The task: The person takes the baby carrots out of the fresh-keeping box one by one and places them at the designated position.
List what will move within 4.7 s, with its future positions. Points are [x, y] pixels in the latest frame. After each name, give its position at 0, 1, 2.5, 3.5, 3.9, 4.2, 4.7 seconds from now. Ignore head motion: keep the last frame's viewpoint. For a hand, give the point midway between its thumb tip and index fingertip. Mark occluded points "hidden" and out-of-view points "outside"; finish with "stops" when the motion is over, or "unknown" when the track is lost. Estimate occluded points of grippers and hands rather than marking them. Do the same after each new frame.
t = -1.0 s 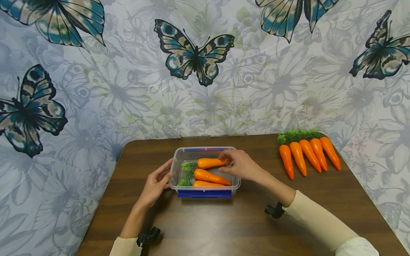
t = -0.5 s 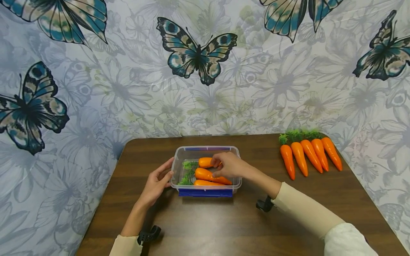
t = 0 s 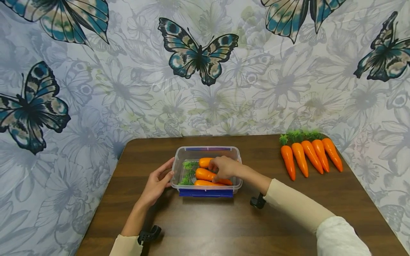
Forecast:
orange toy carrot with green top: [212, 176] [212, 174] [231, 159] [266, 156] [274, 159] [279, 161] [280, 163]
right hand: [206, 175] [205, 174] [225, 159] [260, 152] [267, 155] [273, 157] [274, 160]

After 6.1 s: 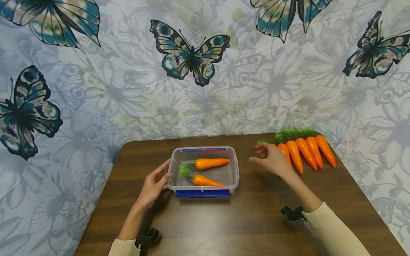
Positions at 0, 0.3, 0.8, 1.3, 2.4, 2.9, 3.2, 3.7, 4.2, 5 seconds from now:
orange toy carrot with green top: [209, 182] [209, 182] [209, 182] [209, 182] [208, 180] [209, 174] [211, 169] [220, 156] [239, 154] [262, 162]
right hand: [247, 154] [237, 154] [211, 161] [203, 177] [200, 180] [200, 172] [201, 166] [212, 151] [232, 148] [255, 154]

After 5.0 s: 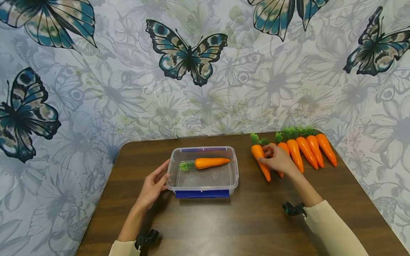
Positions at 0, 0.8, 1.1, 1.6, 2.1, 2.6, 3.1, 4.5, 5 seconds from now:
left hand: [164, 167] [164, 167] [165, 167] [164, 167] [164, 167] [162, 169] [159, 172] stops
right hand: [254, 154] [260, 158] [262, 158] [262, 156] [243, 154] [213, 159] [197, 162] [193, 165] [200, 158]

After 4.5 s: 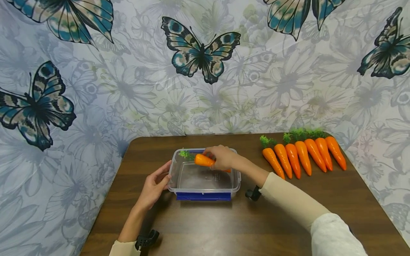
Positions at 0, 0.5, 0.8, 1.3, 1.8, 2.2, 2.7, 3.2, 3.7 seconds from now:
orange toy carrot with green top: [211, 163] [216, 158] [223, 158] [237, 157] [257, 161] [265, 167] [265, 169] [265, 167] [262, 167]
right hand: [201, 162] [208, 156] [216, 154] [230, 151] [250, 154] [257, 160] [259, 163] stops

